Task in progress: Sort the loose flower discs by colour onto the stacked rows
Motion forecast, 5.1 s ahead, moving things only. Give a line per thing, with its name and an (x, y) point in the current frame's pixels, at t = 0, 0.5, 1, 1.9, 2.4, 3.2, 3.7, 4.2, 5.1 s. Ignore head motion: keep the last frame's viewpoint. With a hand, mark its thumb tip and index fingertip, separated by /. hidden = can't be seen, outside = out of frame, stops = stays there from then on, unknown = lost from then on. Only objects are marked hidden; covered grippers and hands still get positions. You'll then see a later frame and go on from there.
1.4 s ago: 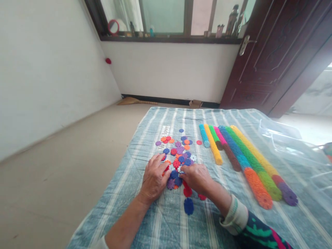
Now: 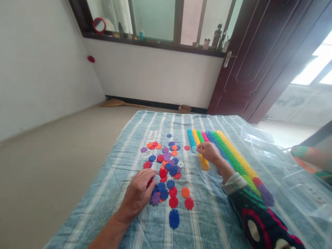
white flower disc: (181, 164) (181, 164) (181, 164) (191, 157) (195, 150) (195, 150) (195, 150) (195, 150) hidden
white flower disc: (156, 179) (156, 179) (156, 179) (156, 180) (155, 181) (158, 180) (163, 183) (168, 181) (196, 150)
left hand: (155, 180)/(157, 176) (155, 180)/(157, 175) (156, 181)/(158, 177) (154, 181)/(155, 180) (154, 181)/(156, 178) (157, 182)/(155, 187) (162, 183)/(163, 186) (162, 186)/(165, 185) (160, 183)/(162, 186)
right hand: (198, 149)/(196, 151) (198, 147)/(196, 145) (187, 165)/(187, 164) (193, 155)/(191, 157) (197, 150)/(195, 151) (172, 185)/(168, 184) (165, 189)/(165, 187) (172, 181)/(172, 186) (199, 150)/(197, 150)

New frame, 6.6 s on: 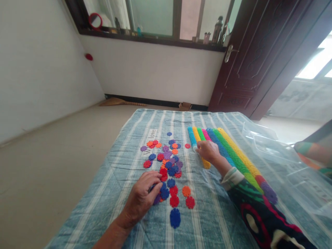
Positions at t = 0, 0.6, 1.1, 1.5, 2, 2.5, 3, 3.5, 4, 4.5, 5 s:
left hand: (160, 182)/(161, 187) (144, 175)/(147, 174) (140, 175)/(143, 174) (143, 178)/(143, 180) (145, 181)/(146, 180) (144, 180)/(146, 178) stops
right hand: (197, 149)/(199, 149) (188, 190)/(190, 195) (182, 199)/(185, 207) (184, 198)/(185, 206) (182, 197)/(183, 208) (183, 196)/(183, 205) (183, 196)/(184, 204) (183, 196)/(185, 205) stops

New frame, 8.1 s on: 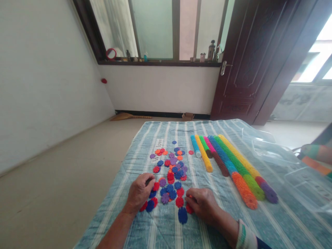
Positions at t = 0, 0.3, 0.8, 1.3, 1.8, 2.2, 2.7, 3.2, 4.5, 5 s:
dark blue flower disc: hidden hidden (179, 175) (179, 175) (179, 175) (179, 175) (179, 175) (180, 175) (180, 175) (194, 162)
right hand: (189, 198)/(192, 206) (190, 198)/(193, 206) (189, 198)/(191, 206) (187, 180)/(184, 179) (181, 176)/(180, 170) (181, 176)/(180, 171) (182, 178)/(181, 171) (180, 179)/(182, 170) (180, 177)/(180, 174) (195, 162)/(194, 162)

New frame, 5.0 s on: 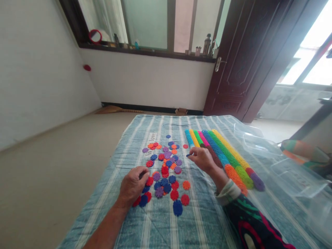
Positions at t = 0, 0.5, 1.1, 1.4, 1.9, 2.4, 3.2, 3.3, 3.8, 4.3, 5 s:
dark blue flower disc: (189, 156) (194, 149) (194, 150) (194, 150) (193, 150) (193, 150) (193, 150) (193, 150) hidden hidden hidden
dark blue flower disc: (172, 179) (172, 179) (172, 179) (172, 179) (172, 179) (172, 179) (171, 178) (171, 178) (194, 149) stops
right hand: (189, 156)/(188, 156) (196, 150)/(194, 149) (196, 150)/(194, 146) (195, 151)/(194, 149) (188, 158)/(188, 156) (177, 172)/(177, 169) (173, 181)/(170, 177) (173, 181)/(171, 178) (197, 150)/(196, 151) (196, 149)/(195, 149) (179, 166)/(178, 165)

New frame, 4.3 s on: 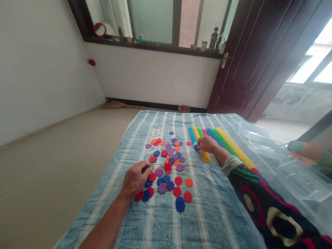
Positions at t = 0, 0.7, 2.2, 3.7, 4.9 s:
dark blue flower disc: (172, 160) (172, 160) (197, 148) stops
right hand: (199, 147)/(198, 147) (182, 163)/(181, 162) (200, 148)/(197, 148) (178, 168)/(182, 167) (181, 164)/(181, 165)

